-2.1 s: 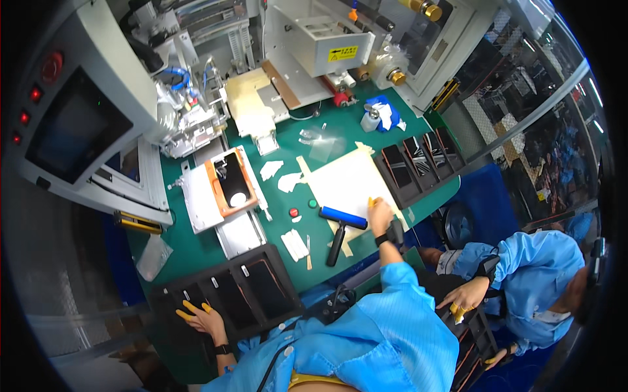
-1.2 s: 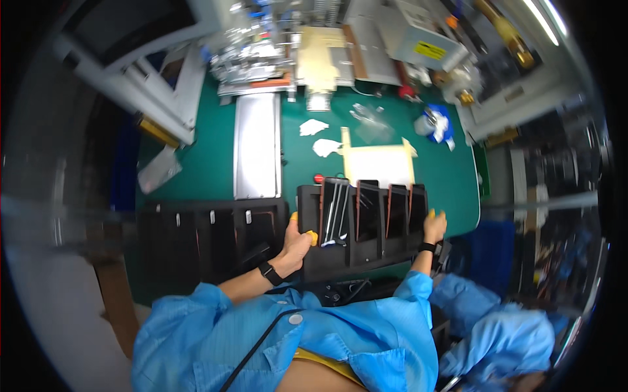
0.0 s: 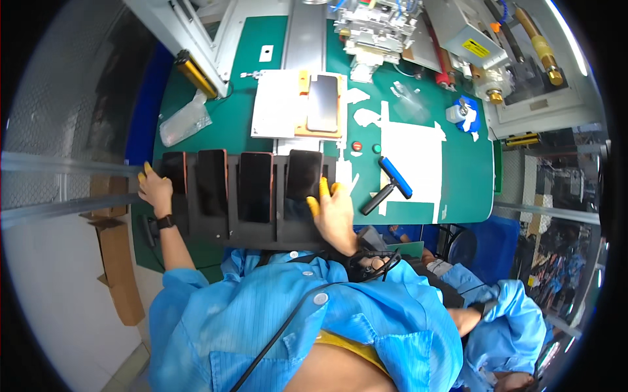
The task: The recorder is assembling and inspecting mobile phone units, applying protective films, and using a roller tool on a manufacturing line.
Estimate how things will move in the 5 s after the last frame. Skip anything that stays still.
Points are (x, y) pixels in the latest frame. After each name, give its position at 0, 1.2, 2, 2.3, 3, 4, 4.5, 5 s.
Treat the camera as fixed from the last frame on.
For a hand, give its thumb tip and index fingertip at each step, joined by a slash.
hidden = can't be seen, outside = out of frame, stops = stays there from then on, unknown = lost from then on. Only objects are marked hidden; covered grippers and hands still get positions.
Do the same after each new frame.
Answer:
blue hand roller with black handle: (391, 183) (384, 176) (335, 111) (342, 81) (393, 167) (407, 184) stops
black four-slot foam tray: (247, 201) (246, 202) (246, 202) (246, 202) (246, 202) (270, 202) (299, 201) (316, 203)
black phone with orange rim: (323, 103) (290, 172) (302, 197) (279, 205) (169, 209) (150, 196) (185, 191) (179, 199)
black phone with orange rim: (303, 176) (320, 103) stops
black phone with orange rim: (255, 186) (252, 184) (252, 184) (252, 184) (252, 184) (290, 188) (339, 191) (357, 191)
black phone with orange rim: (213, 182) (210, 183) (210, 183) (210, 183) (210, 183) (238, 190) (291, 188) (302, 188)
black phone with orange rim: (175, 176) (171, 181) (171, 181) (171, 181) (171, 181) (190, 199) (235, 195) (240, 190)
left hand: (152, 177)/(143, 164) (293, 180)/(290, 162) (303, 220)/(289, 203) (278, 209)/(269, 190) (162, 217)/(154, 206) (140, 202)/(139, 192) (187, 207)/(179, 199) (221, 220)/(213, 216)
right hand: (314, 200)/(326, 184) (389, 161)/(393, 171) (333, 105)/(341, 116) (339, 71)/(340, 90) (391, 162)/(393, 171) (365, 195)/(373, 182) (399, 192)/(403, 186) (425, 192)/(430, 190)

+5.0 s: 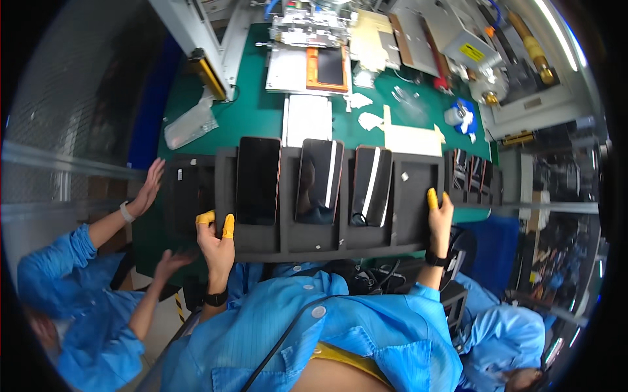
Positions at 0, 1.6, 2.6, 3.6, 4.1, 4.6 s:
blue hand roller with black handle: (412, 186) (412, 186) (412, 186) (412, 186) (408, 180) (344, 102)
black four-slot foam tray: (329, 201) (309, 200) (262, 198) stops
black phone with orange rim: (330, 67) (330, 67) (330, 67) (288, 132) (286, 169) (275, 190)
black phone with orange rim: (371, 186) (336, 185) (272, 188) (330, 108) stops
black phone with orange rim: (319, 181) (294, 185) (238, 181) stops
black phone with orange rim: (259, 180) (241, 186) (204, 179) stops
left hand: (230, 219)/(221, 215) (205, 231)/(196, 220) (249, 142)/(246, 135) (281, 143)/(280, 128) (280, 182)/(280, 168) (276, 199)/(274, 183)
right hand: (431, 192)/(435, 190) (391, 189)/(397, 184) (284, 194)/(292, 188) (354, 120)/(357, 118) (403, 177)/(400, 179) (338, 101)/(340, 111)

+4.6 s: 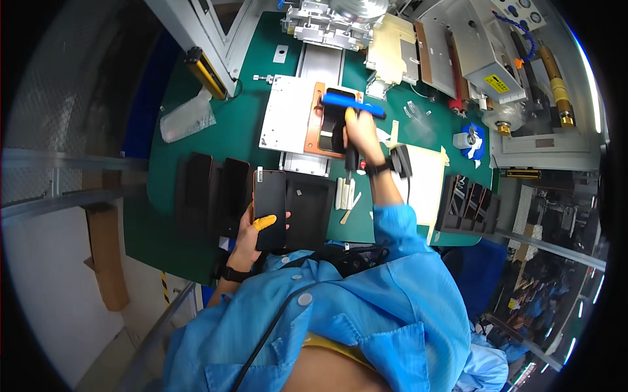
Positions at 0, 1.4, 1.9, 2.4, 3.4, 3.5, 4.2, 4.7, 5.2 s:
blue hand roller with black handle: (352, 116) (383, 201) (389, 207) (389, 207) (389, 207) (389, 207) (368, 102) (358, 102) (385, 178)
black phone with orange rim: (270, 209) (313, 207) stops
black phone with orange rim: (336, 122) (336, 122) (336, 122) (336, 122) (278, 145) (267, 157) (269, 198) (262, 201) (266, 209)
black phone with orange rim: (234, 191) (234, 191) (234, 191) (270, 164) (336, 119) stops
left hand: (270, 213)/(269, 195) (286, 222)/(288, 212) (218, 194)/(223, 187) (260, 165)/(263, 157) (268, 156)/(268, 140) (258, 167)/(258, 151) (268, 211)/(265, 188) (262, 216)/(258, 191) (262, 215)/(259, 199)
right hand: (345, 111)/(346, 121) (382, 197)/(381, 202) (252, 192)/(253, 187) (241, 193)/(244, 187) (350, 132)/(354, 127) (371, 157)/(374, 155) (364, 95)/(360, 106) (353, 94)/(352, 111) (386, 180)/(384, 183)

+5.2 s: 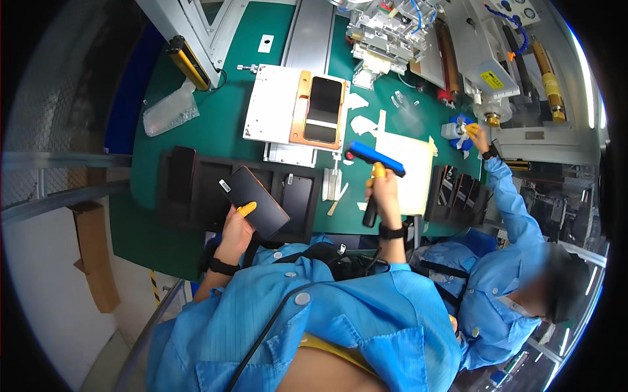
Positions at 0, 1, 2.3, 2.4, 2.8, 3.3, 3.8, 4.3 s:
blue hand roller with black handle: (375, 169) (388, 195) (373, 213) stops
black phone with orange rim: (254, 201) (280, 210) (291, 214) (291, 216) (293, 218) (293, 219) (288, 216) hidden
small thin scraper knife: (338, 200) (338, 200) (348, 213) (342, 226) (315, 249) (331, 234) (326, 229) (324, 227)
left hand: (250, 208)/(247, 191) (268, 215)/(266, 201) (290, 221)/(285, 223) (287, 223)/(279, 230) (305, 247)/(306, 243) (301, 228)/(307, 222) (304, 233)/(310, 224) unknown
right hand: (376, 170)/(373, 173) (380, 194)/(380, 203) (343, 221)/(352, 207) (335, 235)/(339, 220) (310, 254)/(312, 247) (327, 238)/(328, 230) (323, 232)/(323, 224) (322, 231)/(323, 224)

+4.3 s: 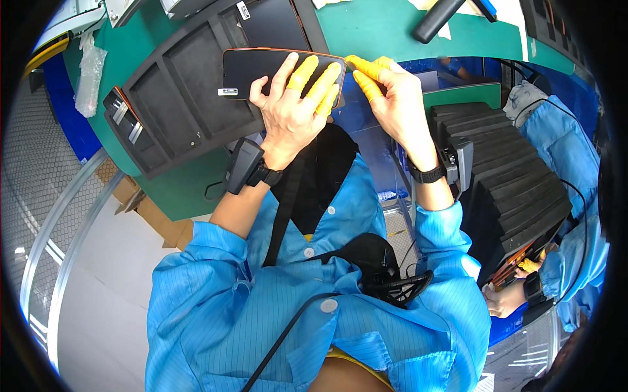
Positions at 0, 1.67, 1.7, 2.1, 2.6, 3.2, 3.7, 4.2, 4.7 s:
black phone with orange rim: hidden (279, 74) (279, 75) (280, 77) (279, 77) (274, 85) (208, 92) (186, 84) (186, 84)
small thin scraper knife: (353, 69) (349, 68) (349, 68) (358, 73) (361, 75) (368, 64) (413, 2) outside outside
right hand: (361, 77)/(357, 63) (352, 74)/(347, 61) (352, 74)/(347, 61) (359, 70)/(352, 61) (363, 70)/(354, 64) (350, 70)/(354, 68) outside/(395, 5) (166, 99)/(166, 93) (142, 114)/(147, 107)

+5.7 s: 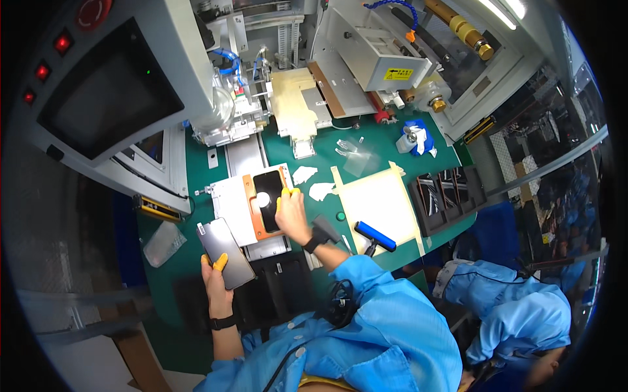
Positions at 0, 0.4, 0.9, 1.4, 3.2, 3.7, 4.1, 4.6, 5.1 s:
blue hand roller with black handle: (374, 239) (374, 237) (292, 172) (281, 178) (372, 240) stops
black four-slot foam tray: (446, 197) (446, 197) (446, 197) (446, 197) (423, 211) (372, 255) (283, 295) (251, 293) (244, 299)
black phone with orange rim: (227, 253) (234, 270) (234, 295) (230, 303) (226, 297) (226, 297) hidden hidden hidden
black phone with orange rim: (461, 185) (461, 185) (461, 185) (461, 185) (444, 199) (403, 234) (299, 284) (254, 287) (276, 275)
left hand: (225, 256)/(218, 248) (234, 279)/(222, 259) (235, 298)/(225, 284) (229, 300)/(224, 294) (351, 264)/(353, 250) (319, 285)/(305, 255) (206, 314)/(200, 295) (182, 306)/(174, 294) (246, 222)/(241, 218)
right hand: (282, 203)/(285, 194) (378, 242)/(383, 247) (288, 162)/(291, 176) (277, 170)/(285, 184) (386, 240)/(393, 232) (430, 223)/(437, 227) (356, 274)/(366, 269) (274, 292)/(280, 288) (298, 275)/(298, 267)

